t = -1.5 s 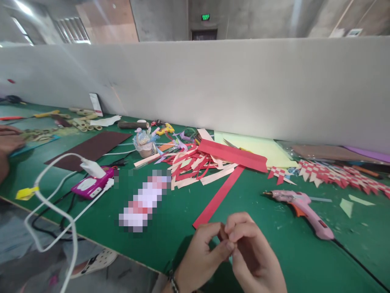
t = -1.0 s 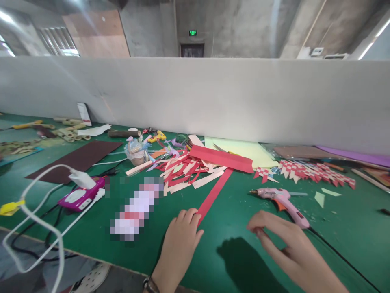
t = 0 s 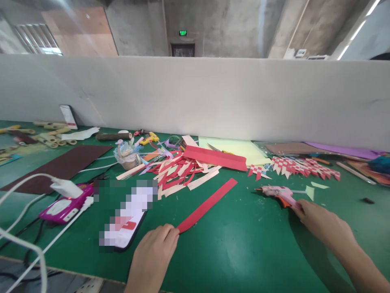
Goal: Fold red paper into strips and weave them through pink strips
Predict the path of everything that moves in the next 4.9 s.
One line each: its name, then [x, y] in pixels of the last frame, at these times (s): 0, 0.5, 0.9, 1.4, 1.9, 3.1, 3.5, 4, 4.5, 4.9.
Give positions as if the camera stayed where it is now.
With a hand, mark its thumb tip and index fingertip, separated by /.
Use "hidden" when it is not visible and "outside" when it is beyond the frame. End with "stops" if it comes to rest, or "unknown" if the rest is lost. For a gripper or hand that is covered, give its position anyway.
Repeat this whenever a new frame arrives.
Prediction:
narrow red paper strip: [206, 207] [202, 208] [207, 236] [214, 228] [210, 238] [183, 158] [184, 159] hidden hidden hidden
wide red paper sheet: [216, 159] [216, 159] [216, 159] [216, 159] [214, 162] [294, 213] [247, 224] [222, 221] [216, 235] [214, 234]
left hand: [171, 234]/[176, 240] [171, 243]/[175, 246] [169, 249]/[176, 248] [164, 250]/[176, 244] [160, 259]/[170, 244] [164, 150]/[164, 143] [171, 160]/[165, 145] [216, 230]/[206, 194] [201, 238]/[211, 226] [202, 252]/[200, 255]
right hand: [294, 206]/[303, 220] [223, 225]/[209, 211] [205, 226]/[208, 231] [215, 173]/[210, 164] [216, 156]/[216, 154] [285, 202]/[281, 206] [248, 208]/[251, 212] [235, 221]/[230, 203] [225, 247]/[223, 251] [222, 249]/[218, 252]

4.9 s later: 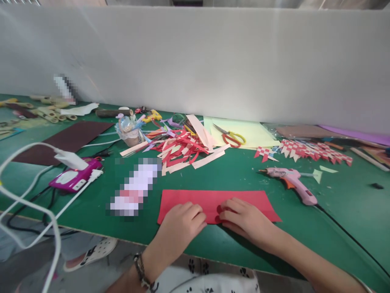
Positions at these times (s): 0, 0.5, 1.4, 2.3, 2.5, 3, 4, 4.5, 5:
wide red paper sheet: [216, 206] [216, 201] stops
left hand: [204, 221]/[202, 223] [208, 213]/[201, 223] [203, 212]/[195, 217] [189, 213]/[182, 220] [179, 212]/[175, 221] [181, 217]/[179, 218] [183, 211]/[176, 221] [158, 214]/[169, 210] [190, 249]/[196, 218]
right hand: [223, 219]/[219, 221] [225, 213]/[225, 215] [226, 209]/[230, 212] [223, 207]/[228, 210] [224, 207]/[229, 211] [223, 208]/[223, 210] [205, 210]/[208, 213] stops

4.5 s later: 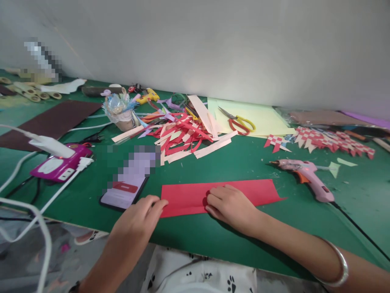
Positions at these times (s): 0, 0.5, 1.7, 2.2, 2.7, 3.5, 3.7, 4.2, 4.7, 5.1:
left hand: [154, 211]/[167, 204] [191, 249]/[198, 215] [207, 254]/[201, 214] [203, 252]/[199, 214] [212, 248]/[207, 209] [193, 210]/[184, 213] [193, 208]/[182, 214] [182, 207]/[173, 214] [173, 206]/[168, 213] [197, 237]/[202, 215]
right hand: [208, 204]/[210, 207] [208, 205]/[210, 207] [208, 205]/[210, 207] [216, 207]/[220, 207] [230, 204]/[232, 207] [219, 205]/[223, 208] [220, 204]/[223, 208] [208, 206]/[211, 206] [201, 207]/[207, 207] [201, 208]/[208, 207]

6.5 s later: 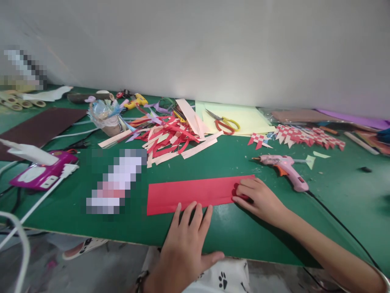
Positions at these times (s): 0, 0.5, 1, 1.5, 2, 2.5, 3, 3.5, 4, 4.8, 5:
wide red paper sheet: [204, 194] [203, 194] [202, 194] [203, 194] [203, 194] [204, 194] [207, 193] [210, 196] [206, 197] [194, 200] [194, 199]
left hand: [225, 253]/[212, 208] [230, 252]/[215, 206] [229, 249]/[216, 205] [229, 248]/[215, 205] [223, 249]/[215, 207] [172, 249]/[167, 212] [172, 237]/[168, 212] [187, 203]/[185, 207] [179, 204]/[184, 203] [202, 250]/[202, 205] [184, 251]/[187, 209]
right hand: [234, 196]/[239, 200] [246, 194]/[250, 199] [255, 192]/[263, 199] [256, 198]/[244, 191] [240, 233]/[234, 200] [248, 226]/[245, 198] [246, 211]/[242, 196] [219, 199]/[219, 203] [229, 198]/[230, 201] [224, 233]/[216, 198] [243, 226]/[236, 195]

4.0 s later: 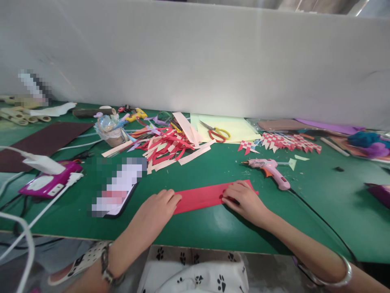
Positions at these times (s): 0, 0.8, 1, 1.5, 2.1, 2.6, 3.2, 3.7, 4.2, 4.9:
wide red paper sheet: [202, 198] [191, 201] [191, 201] [191, 201] [192, 201] [190, 201] [189, 204] [189, 210] [177, 213] [190, 227]
left hand: [177, 205]/[182, 204] [200, 246]/[199, 205] [183, 249]/[185, 208] [146, 255]/[149, 221] [142, 252]/[150, 220] [154, 247]/[158, 216] [195, 207]/[191, 215] [168, 197]/[168, 194] [191, 212]/[196, 214] [148, 216]/[152, 223]
right hand: [223, 198]/[224, 201] [219, 230]/[211, 198] [236, 223]/[228, 195] [229, 224]/[224, 194] [201, 241]/[192, 205] [240, 218]/[234, 193] [203, 205]/[204, 208] [235, 206]/[233, 215] [224, 212]/[225, 221] [235, 218]/[245, 230]

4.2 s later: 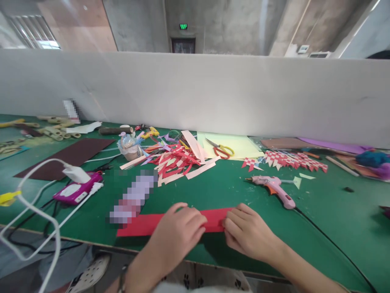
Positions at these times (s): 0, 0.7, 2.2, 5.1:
wide red paper sheet: [186, 222] [198, 234] [182, 208] [219, 216]
bunch of woven red and pink paper pieces: [292, 161] [292, 161] [292, 161] [283, 153]
left hand: [198, 221]/[202, 224] [163, 222]/[164, 229] [176, 200]/[164, 217] [193, 166]/[193, 171]
right hand: [228, 224]/[230, 234] [238, 229]/[248, 241] [255, 200]/[254, 209] [284, 143]/[283, 142]

